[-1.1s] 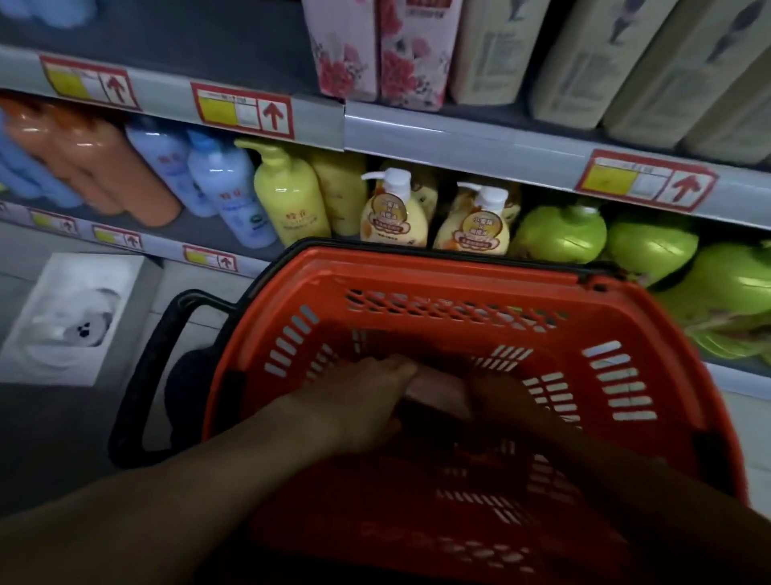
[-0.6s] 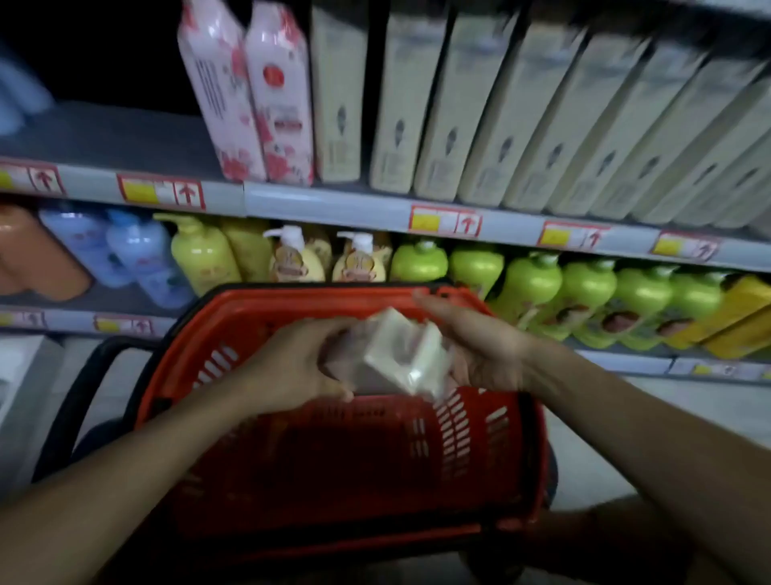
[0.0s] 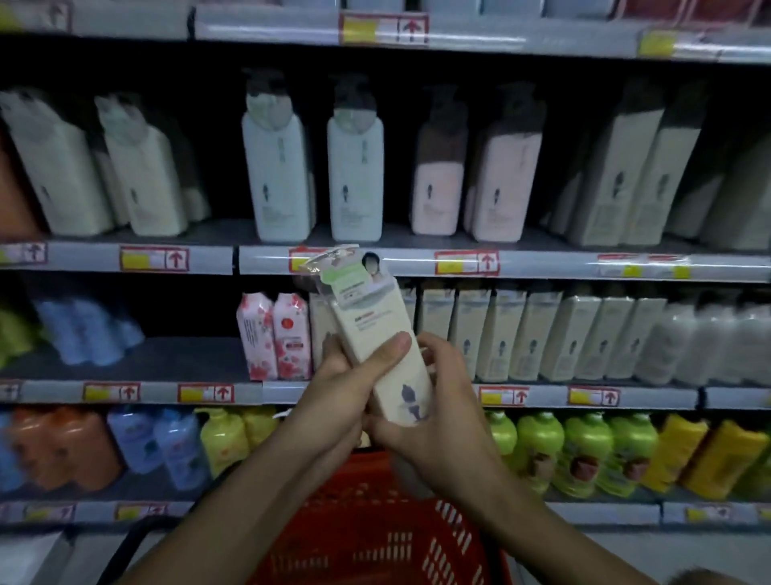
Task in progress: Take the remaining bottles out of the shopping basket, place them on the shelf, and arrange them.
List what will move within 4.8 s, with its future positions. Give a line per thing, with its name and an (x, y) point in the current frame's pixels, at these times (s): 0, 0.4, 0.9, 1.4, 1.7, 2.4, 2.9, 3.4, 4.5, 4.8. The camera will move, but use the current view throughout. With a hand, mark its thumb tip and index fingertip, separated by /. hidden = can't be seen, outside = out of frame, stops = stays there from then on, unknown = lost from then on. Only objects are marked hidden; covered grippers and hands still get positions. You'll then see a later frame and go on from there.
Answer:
tall cream shampoo bottle: (383, 344) (555, 270) (770, 195) (711, 171) (708, 169) (699, 185) stops
left hand: (401, 341)/(392, 325) (616, 246)/(556, 234) outside (734, 171)/(718, 156) (733, 176)/(731, 148) (624, 211)/(589, 172) (631, 206)/(602, 173) (629, 217)/(594, 181) (592, 223)/(577, 201) (447, 252)/(442, 238)
right hand: (361, 418)/(402, 339) (541, 324)/(569, 269) (738, 221)/outside (724, 180)/(757, 152) (710, 182)/(731, 163) (674, 208)/(691, 193) (636, 219)/(638, 194) outside (607, 272)/(608, 266) (522, 342)/(525, 338)

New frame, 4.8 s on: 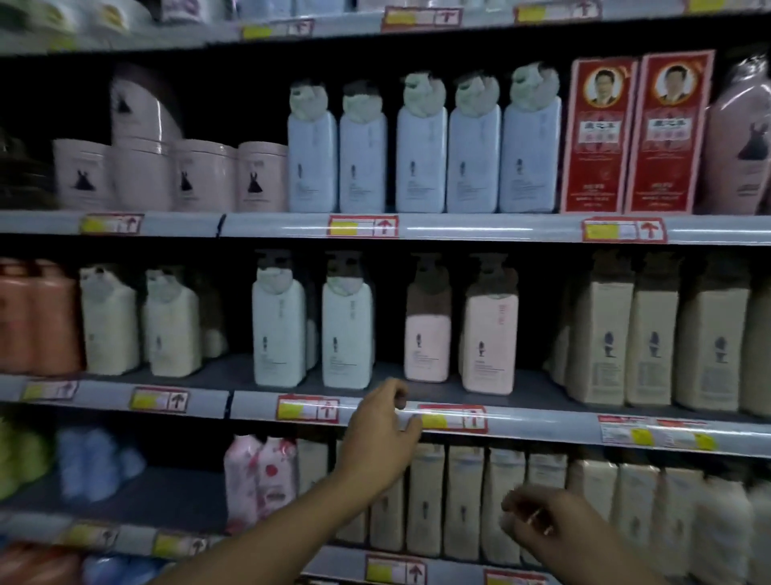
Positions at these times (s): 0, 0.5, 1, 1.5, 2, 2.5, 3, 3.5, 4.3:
left hand: (418, 415)/(412, 400) (282, 361)/(254, 337) (303, 358)/(263, 332) (298, 356)/(254, 331) (443, 378)/(437, 360) (452, 376)/(437, 357) (363, 352)/(356, 339) (102, 358)/(88, 352) (117, 346)/(88, 327)
right hand: (502, 529)/(504, 526) (349, 370)/(368, 351) (310, 363)/(367, 333) (318, 363)/(374, 332) (486, 357)/(526, 338) (490, 356)/(509, 337) (385, 391)/(392, 386) (178, 404)/(182, 397) (158, 352)/(190, 335)

